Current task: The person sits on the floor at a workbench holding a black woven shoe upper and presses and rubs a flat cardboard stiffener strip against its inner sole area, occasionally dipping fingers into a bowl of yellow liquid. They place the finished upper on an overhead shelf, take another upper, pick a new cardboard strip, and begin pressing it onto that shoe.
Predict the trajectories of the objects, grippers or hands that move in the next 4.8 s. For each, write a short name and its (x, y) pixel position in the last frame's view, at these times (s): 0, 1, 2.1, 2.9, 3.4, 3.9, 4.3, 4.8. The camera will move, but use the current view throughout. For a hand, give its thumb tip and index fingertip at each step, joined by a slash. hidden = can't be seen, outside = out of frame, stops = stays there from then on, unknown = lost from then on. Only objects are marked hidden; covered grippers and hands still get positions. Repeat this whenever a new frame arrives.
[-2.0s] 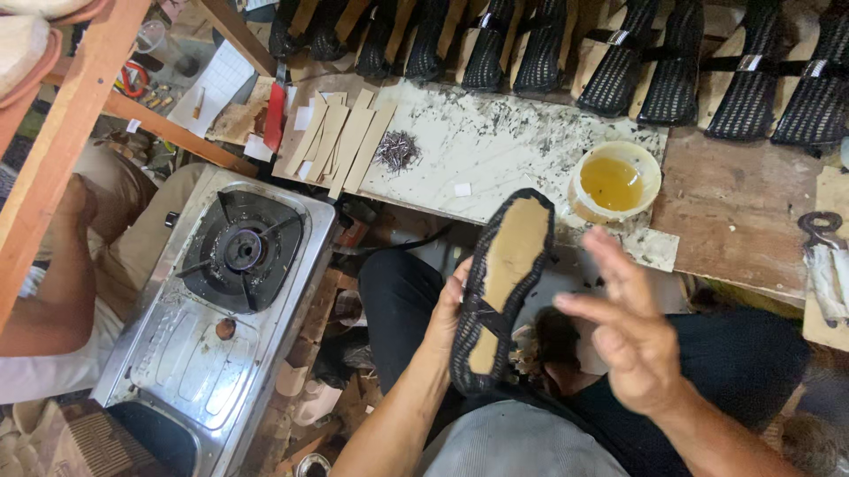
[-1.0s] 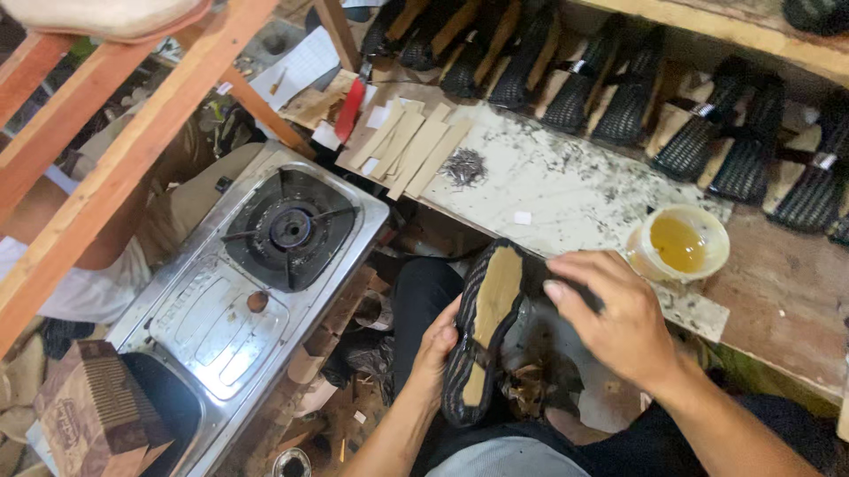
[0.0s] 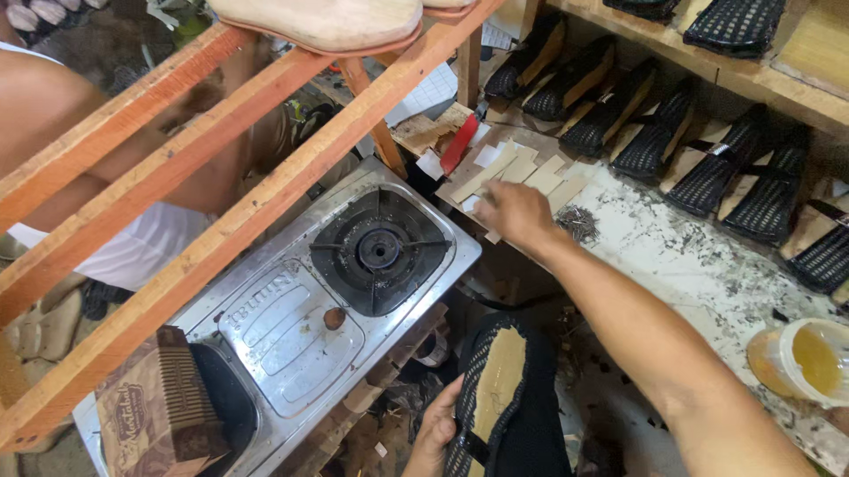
black woven shoe with tan insole: (491, 401) (537, 385) (608, 337) (646, 424) (663, 427) (669, 425) (667, 428) (629, 416)
tan cardboard strip: hidden (651, 254) (772, 355) (660, 432) (689, 450) (683, 435) (679, 436) (626, 426)
tan cardboard strip: hidden (660, 248) (721, 295) stops
left hand: (449, 412)/(476, 374) (487, 374)/(537, 355) (562, 307)/(618, 310) (625, 394)/(653, 378) (636, 401)/(658, 380) (640, 397)/(662, 380) (640, 405)/(657, 381) (601, 401)/(610, 366)
right hand: (476, 209)/(483, 196) (684, 257)/(689, 234) outside (722, 400)/(729, 357) (741, 415)/(758, 394) (677, 469)/(710, 437) (638, 476)/(715, 421) outside/(720, 393)

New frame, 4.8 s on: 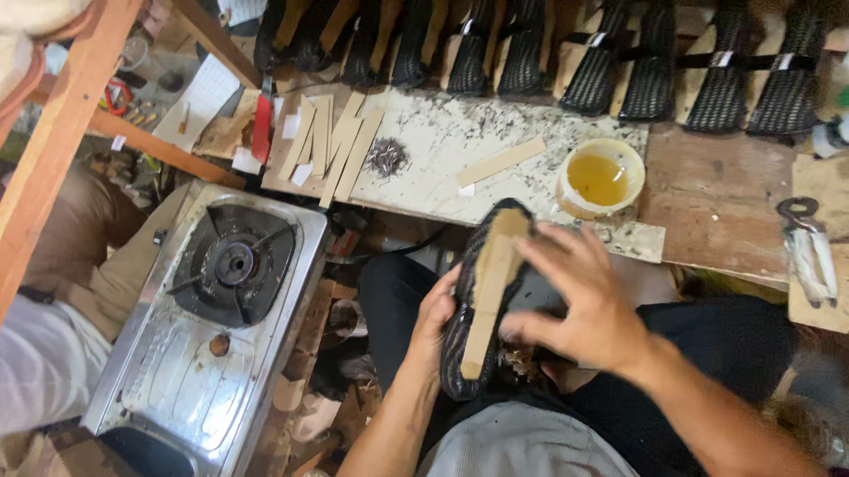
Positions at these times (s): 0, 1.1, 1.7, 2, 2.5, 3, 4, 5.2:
black woven shoe with tan insole: (487, 298) (499, 314) (512, 324) (511, 327) (473, 311) (498, 317) (516, 331) (517, 312)
tan cardboard strip: (487, 307) (505, 322) (518, 337) (521, 339) (479, 313) (507, 332) (526, 350) (534, 337)
left hand: (445, 300)/(470, 263) (471, 286)/(501, 256) (491, 294)/(509, 264) (492, 304)/(507, 268) (437, 279)/(467, 243) (464, 279)/(500, 240) (490, 310)/(519, 254) (497, 319)/(504, 249)
right hand: (511, 335)/(524, 245) (533, 335)/(518, 297) (525, 354)/(506, 333) (526, 335)/(507, 311) (561, 213)/(583, 172) (573, 262)/(569, 253) (552, 273)/(540, 253) (528, 286)/(519, 248)

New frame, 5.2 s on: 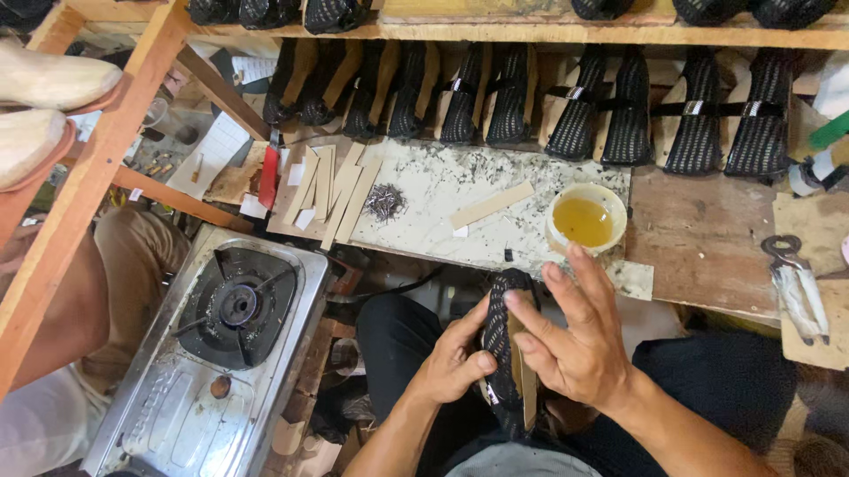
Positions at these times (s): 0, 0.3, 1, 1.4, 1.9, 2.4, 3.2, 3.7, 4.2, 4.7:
black woven shoe with tan insole: (511, 352) (513, 356) (455, 337) (482, 355) (498, 318) (518, 316) (531, 335) (525, 324) (519, 323) (496, 324)
tan cardboard strip: (528, 378) (530, 382) (460, 334) (494, 354) (513, 302) (536, 301) (552, 312) (545, 307) (539, 310) (515, 313)
left hand: (491, 360)/(497, 289) (498, 365)/(504, 293) (413, 303)/(451, 286) (428, 341)/(481, 304) (464, 310)/(484, 272) (487, 302)/(501, 270) (496, 306)/(523, 287) (497, 305)/(509, 276) (494, 330)/(496, 275) (460, 330)/(473, 282)
right hand: (518, 327)/(507, 290) (528, 323)/(515, 294) (555, 338)/(531, 293) (550, 244)/(573, 214) (554, 329)/(543, 322) (515, 412)/(493, 374) (514, 431)/(496, 405) (518, 440)/(503, 412) (521, 423)/(507, 390) (547, 328)/(541, 308)

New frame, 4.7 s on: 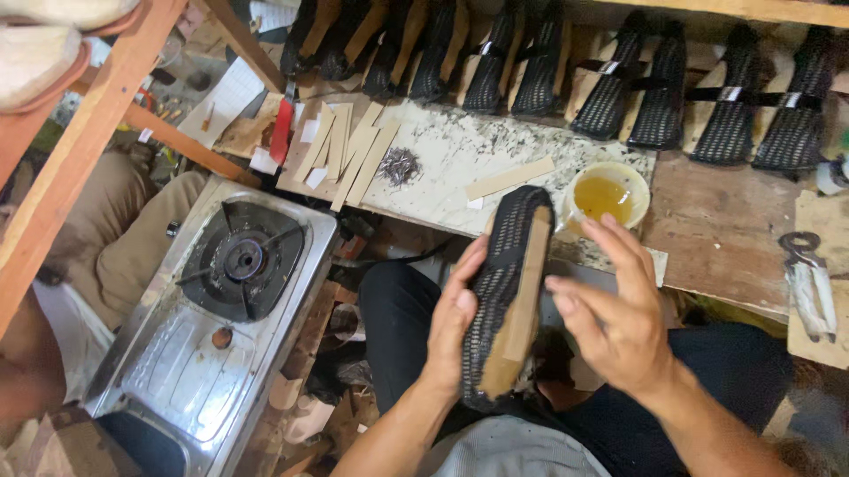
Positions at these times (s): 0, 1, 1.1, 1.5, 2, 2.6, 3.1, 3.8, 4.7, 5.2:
black woven shoe with tan insole: (507, 294) (503, 296) (504, 294) (508, 291) (518, 310) (509, 309) (494, 303) (514, 315) (516, 312) (502, 302)
tan cardboard strip: (527, 285) (520, 284) (522, 282) (526, 284) (536, 321) (525, 304) (507, 292) (531, 314) (533, 320) (517, 304)
left hand: (470, 297)/(486, 251) (482, 293)/(478, 247) (483, 291)/(479, 245) (485, 296)/(478, 245) (495, 318)/(499, 265) (487, 299)/(492, 258) (467, 290)/(478, 254) (493, 309)/(503, 263) (500, 326)/(503, 269) (476, 294)/(482, 252)
right hand: (558, 302)/(553, 283) (509, 331)/(507, 280) (516, 330)/(510, 285) (512, 362)/(496, 340) (543, 311)/(535, 288) (526, 326)/(522, 303) (573, 224)/(595, 212) (542, 292)/(540, 228) (576, 268)/(567, 241) (543, 322)/(531, 290)

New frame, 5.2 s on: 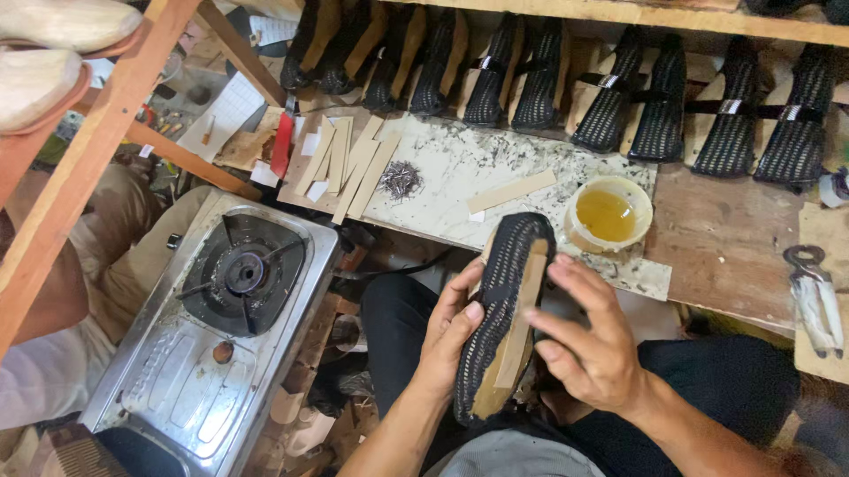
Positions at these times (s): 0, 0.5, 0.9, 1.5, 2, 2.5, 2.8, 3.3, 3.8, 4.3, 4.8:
black woven shoe with tan insole: (504, 318) (485, 300) (508, 348) (492, 301) (501, 296) (510, 296) (514, 298) (494, 303) (504, 296) (521, 300) (528, 318)
tan cardboard strip: (520, 319) (508, 299) (508, 356) (496, 308) (508, 300) (521, 297) (525, 297) (499, 302) (510, 295) (534, 297) (544, 313)
left hand: (479, 310)/(483, 267) (463, 312)/(445, 243) (411, 313)/(507, 308) (453, 316)/(475, 272) (465, 310)/(481, 265) (478, 315)/(489, 268) (483, 309)/(492, 266) (458, 304)/(482, 270) (470, 298)/(489, 266) (491, 302)/(506, 268) (502, 310)/(521, 284)
right hand: (546, 339)/(534, 307) (537, 367)/(537, 285) (588, 313)/(564, 232) (583, 231)/(604, 209) (530, 355)/(517, 320) (513, 383)/(496, 348) (512, 387)/(497, 351) (571, 238)/(598, 203) (562, 323)/(553, 311) (518, 399)/(498, 363) (522, 414)/(501, 388)

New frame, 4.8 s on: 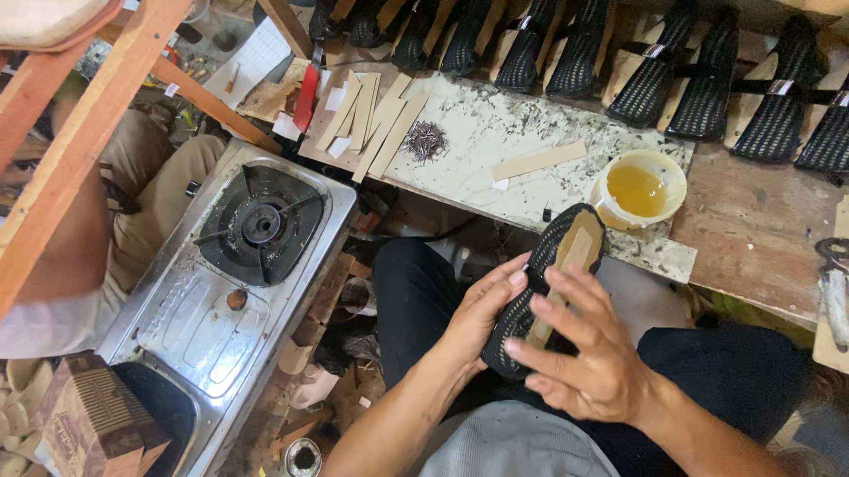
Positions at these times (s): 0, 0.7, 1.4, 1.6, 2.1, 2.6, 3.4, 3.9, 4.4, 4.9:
black woven shoe with tan insole: (544, 289) (545, 293) (540, 287) (531, 278) (535, 281) (539, 295) (489, 309) (519, 314) (499, 299) (510, 307)
tan cardboard strip: (561, 285) (561, 287) (551, 277) (549, 275) (556, 284) (555, 308) (488, 318) (519, 329) (497, 304) (506, 318)
left hand: (519, 278)/(539, 255) (518, 272)/(544, 265) (509, 268)/(537, 258) (510, 272)/(521, 243) (513, 298)/(517, 248) (509, 314)/(523, 263) (441, 313)/(481, 272) (480, 313)/(508, 274) (455, 299)/(493, 264) (457, 310)/(506, 274)
right hand: (533, 377)/(514, 350) (530, 372)/(517, 347) (535, 380)/(523, 353) (536, 387)/(525, 356) (537, 379)/(523, 347) (546, 350)/(535, 319) (600, 214)/(630, 199) (564, 288)/(549, 259) (586, 205)/(609, 173) (646, 256)/(600, 256)

